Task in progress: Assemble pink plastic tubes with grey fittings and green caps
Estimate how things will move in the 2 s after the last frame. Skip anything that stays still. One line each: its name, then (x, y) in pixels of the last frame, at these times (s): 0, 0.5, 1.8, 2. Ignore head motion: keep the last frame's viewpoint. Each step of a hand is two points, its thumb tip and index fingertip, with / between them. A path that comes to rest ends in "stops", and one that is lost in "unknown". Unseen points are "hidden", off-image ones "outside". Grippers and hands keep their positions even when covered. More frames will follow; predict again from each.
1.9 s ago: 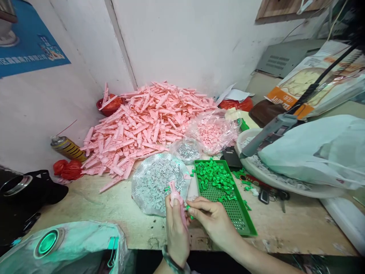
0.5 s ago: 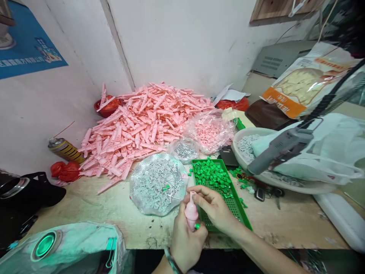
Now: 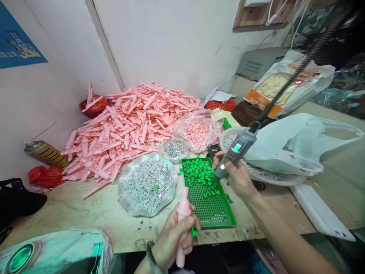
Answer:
grey electric screwdriver: (237, 151) (242, 193) (232, 198) (230, 202)
pink plastic tube: (183, 223) (196, 230) (184, 219) (183, 219)
left hand: (194, 215)/(193, 213) (218, 245)/(212, 269) (180, 195)/(188, 202) (177, 194)/(187, 201)
right hand: (225, 160)/(217, 155) (201, 223)/(197, 211) (204, 203)/(207, 211) (202, 207)/(207, 213)

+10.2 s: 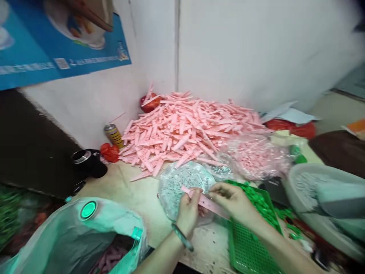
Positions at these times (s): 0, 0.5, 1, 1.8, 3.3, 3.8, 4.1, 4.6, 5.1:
pink plastic tube: (205, 202) (210, 202) (203, 207) (200, 208) (196, 202) (201, 229) (204, 223) (202, 219) (201, 213)
left hand: (201, 187)/(203, 192) (208, 192)/(214, 202) (194, 188)/(198, 195) (195, 192)/(198, 198) (192, 190)/(193, 191) (201, 209)/(199, 200) (208, 212)/(204, 197) (206, 204)/(202, 192) (193, 196)/(190, 193)
right hand: (210, 192)/(208, 194) (217, 205)/(210, 207) (197, 176)/(193, 176) (202, 191)/(200, 188) (207, 223)/(192, 205) (205, 189)/(207, 195) (208, 193)/(204, 197) (197, 201)/(196, 203) (205, 158)/(200, 152)

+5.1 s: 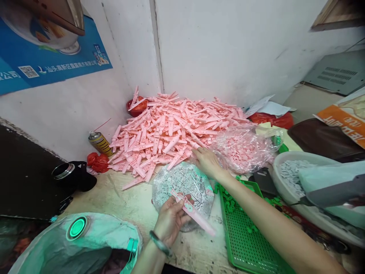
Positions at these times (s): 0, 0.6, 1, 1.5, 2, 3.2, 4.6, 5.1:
pink plastic tube: (195, 215) (202, 208) (201, 205) (199, 202) (197, 202) (201, 204) (195, 198) (192, 200)
pink plastic tube half: hidden (203, 197) (199, 202) (199, 201) (197, 201) (201, 204) (195, 197) (192, 199)
left hand: (185, 199)/(183, 195) (205, 199)/(202, 193) (195, 202)/(196, 198) (200, 195)/(198, 195) (197, 192)/(195, 195) (196, 191)/(195, 194) (182, 187)/(183, 186) (189, 193)/(180, 184)
right hand: (196, 157)/(191, 152) (208, 204)/(205, 201) (207, 209)/(198, 198) (206, 209)/(197, 202) (204, 211)/(192, 200) (207, 212)/(203, 204) (232, 193)/(228, 195) unknown

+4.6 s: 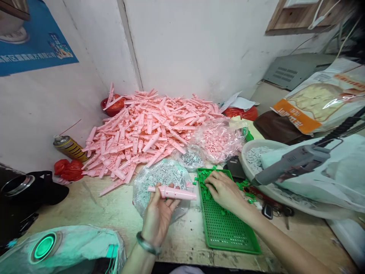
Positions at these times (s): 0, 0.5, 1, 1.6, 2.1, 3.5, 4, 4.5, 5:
pink plastic tube: (173, 193) (170, 195) (172, 197) (170, 193) (168, 191) (181, 205) (182, 205) (178, 199) (183, 198)
pink plastic tube half: (173, 193) (170, 195) (172, 196) (170, 192) (168, 191) (181, 205) (182, 205) (178, 199) (183, 198)
small green cap: hidden hidden hidden hidden hidden (189, 198) (189, 200) (187, 208) (192, 207)
left hand: (160, 185)/(161, 184) (166, 189)/(159, 182) (169, 190)/(164, 186) (166, 187)/(163, 184) (166, 184)/(161, 187) (178, 185)/(181, 189) (181, 187)/(183, 190) (180, 198)/(180, 196) (186, 198)/(184, 193)

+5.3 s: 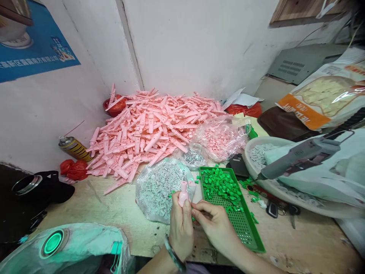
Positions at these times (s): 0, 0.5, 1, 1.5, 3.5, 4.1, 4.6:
grey electric screwdriver: (299, 158) (306, 161) (280, 224) (276, 229) (272, 148) stops
pink plastic tube: (184, 199) (195, 221) (200, 220) (200, 220) hidden hidden hidden
pink plastic tube half: (184, 199) (195, 221) (200, 220) (200, 220) hidden hidden hidden
pink plastic tube half: hidden hidden hidden hidden hidden (163, 178) (174, 194)
left hand: (189, 199)/(188, 196) (211, 215)/(198, 205) (204, 200)/(206, 206) (199, 197)/(206, 204) (117, 191)/(113, 186) (164, 169)/(162, 167) (172, 184)/(180, 193)
right hand: (187, 208)/(184, 214) (308, 169)/(284, 158) (235, 219)/(239, 229) (233, 221)/(239, 230) (210, 168)/(220, 161) (192, 157)/(189, 158) (180, 188)/(178, 192)

